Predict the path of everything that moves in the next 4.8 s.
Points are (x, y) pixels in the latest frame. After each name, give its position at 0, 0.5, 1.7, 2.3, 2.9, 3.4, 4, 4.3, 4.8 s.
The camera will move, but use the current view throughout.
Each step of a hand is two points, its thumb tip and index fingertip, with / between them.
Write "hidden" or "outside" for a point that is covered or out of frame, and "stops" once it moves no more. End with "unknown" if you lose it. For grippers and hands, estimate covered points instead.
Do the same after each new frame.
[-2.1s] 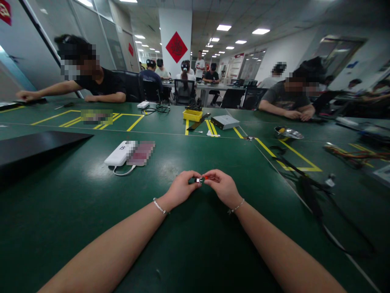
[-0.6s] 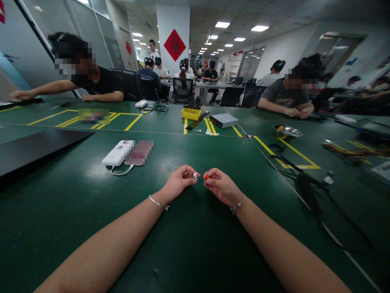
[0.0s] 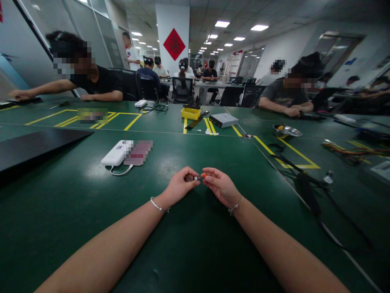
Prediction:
small silver and black metal component: (197, 178) (196, 179) (216, 170) (243, 174) (271, 178) hidden hidden hidden (199, 179)
small red-orange plastic cap: (204, 176) (199, 177) hidden hidden (269, 176) stops
left hand: (199, 183)/(197, 178) (199, 181)/(197, 179) (196, 180)/(196, 173) (190, 179)/(192, 175) (194, 183)/(197, 175) (193, 185)/(197, 179) (193, 185)/(197, 178) (195, 182)/(197, 176) (198, 178)/(200, 174)
right hand: (206, 178)/(205, 172) (201, 179)/(201, 176) (218, 167)/(217, 166) (273, 175)/(273, 176) (200, 188)/(196, 177) (269, 176)/(261, 170) (268, 172)/(267, 170) (245, 167)/(243, 162) (202, 184)/(197, 176)

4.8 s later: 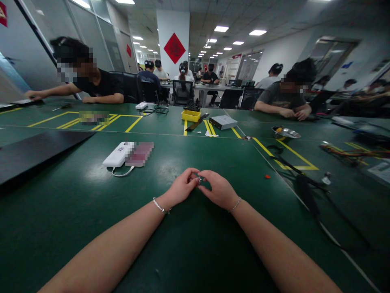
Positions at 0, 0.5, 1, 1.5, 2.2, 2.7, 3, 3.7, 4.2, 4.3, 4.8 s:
small red-orange plastic cap: (268, 177) (246, 174) (228, 172) (205, 180) (205, 175) (205, 176) (205, 177) (200, 177) stops
left hand: (199, 179)/(200, 175) (194, 172)/(197, 171) (200, 184)/(199, 176) (201, 185)/(198, 177) (197, 179)/(201, 176) (200, 183)/(201, 176) (200, 184)/(196, 179) (198, 183)/(198, 181) stops
right hand: (203, 184)/(197, 176) (265, 177)/(267, 175) (227, 174)/(227, 171) (203, 184)/(203, 179) (206, 177)/(205, 177) (206, 180)/(207, 176) (206, 177)/(205, 174) (201, 182)/(200, 177) (198, 182)/(195, 171) stops

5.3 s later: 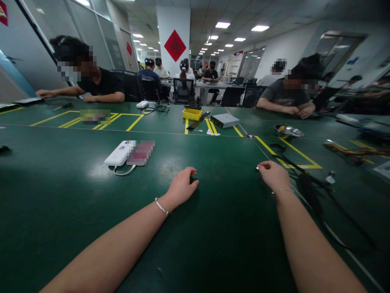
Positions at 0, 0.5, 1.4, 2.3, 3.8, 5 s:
small silver and black metal component: (257, 168) hidden hidden hidden (191, 170) (200, 175)
left hand: (196, 182)/(196, 173) (195, 182)/(196, 176) (197, 186)/(199, 180) (197, 187)/(199, 180) (194, 174)/(191, 168) (202, 180)/(201, 176)
right hand: (259, 167)/(258, 168) (272, 176)/(269, 177) (253, 172)/(244, 164) (269, 171)/(267, 170) (260, 177)/(257, 176) (210, 173)/(208, 177)

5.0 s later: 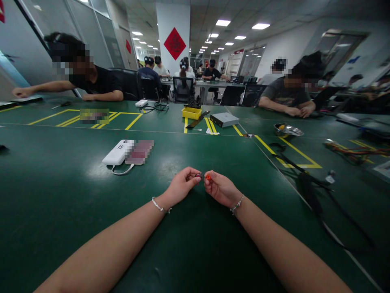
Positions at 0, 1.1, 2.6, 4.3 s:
small red-orange plastic cap: (208, 176) (206, 175) (199, 173) hidden
right hand: (209, 172)/(207, 176) (207, 177)/(203, 174) (202, 177)/(199, 171) unknown

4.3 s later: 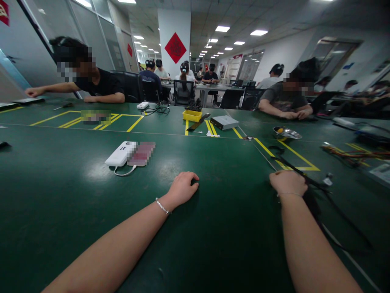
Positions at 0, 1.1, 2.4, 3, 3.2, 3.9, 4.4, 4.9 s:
small red-orange plastic cap: hidden hidden hidden (273, 184) (273, 184) hidden hidden (206, 179)
left hand: (197, 184)/(198, 180) (196, 186)/(201, 181) (197, 187)/(201, 181) (202, 190)/(203, 179) (200, 185)/(201, 179) (197, 180)/(200, 174) (199, 182)/(203, 177) (200, 185)/(201, 181)

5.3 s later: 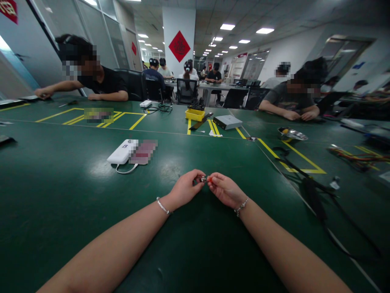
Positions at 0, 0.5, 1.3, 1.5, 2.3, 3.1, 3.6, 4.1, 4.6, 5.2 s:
small silver and black metal component: (203, 179) (201, 178) (203, 179) (202, 177) (212, 178) (254, 180) (275, 181) hidden hidden hidden
small red-orange plastic cap: (208, 178) (209, 179) (207, 177) (206, 178) hidden hidden (276, 179) hidden hidden hidden
left hand: (202, 184)/(205, 179) (201, 182)/(206, 177) (203, 182)/(205, 179) (201, 180)/(202, 177) (202, 182)/(203, 174) (192, 181)/(197, 177) stops
right hand: (212, 179)/(212, 178) (211, 179)/(209, 176) (208, 177)/(207, 178) (210, 173)/(204, 176) (212, 175)/(213, 174) unknown

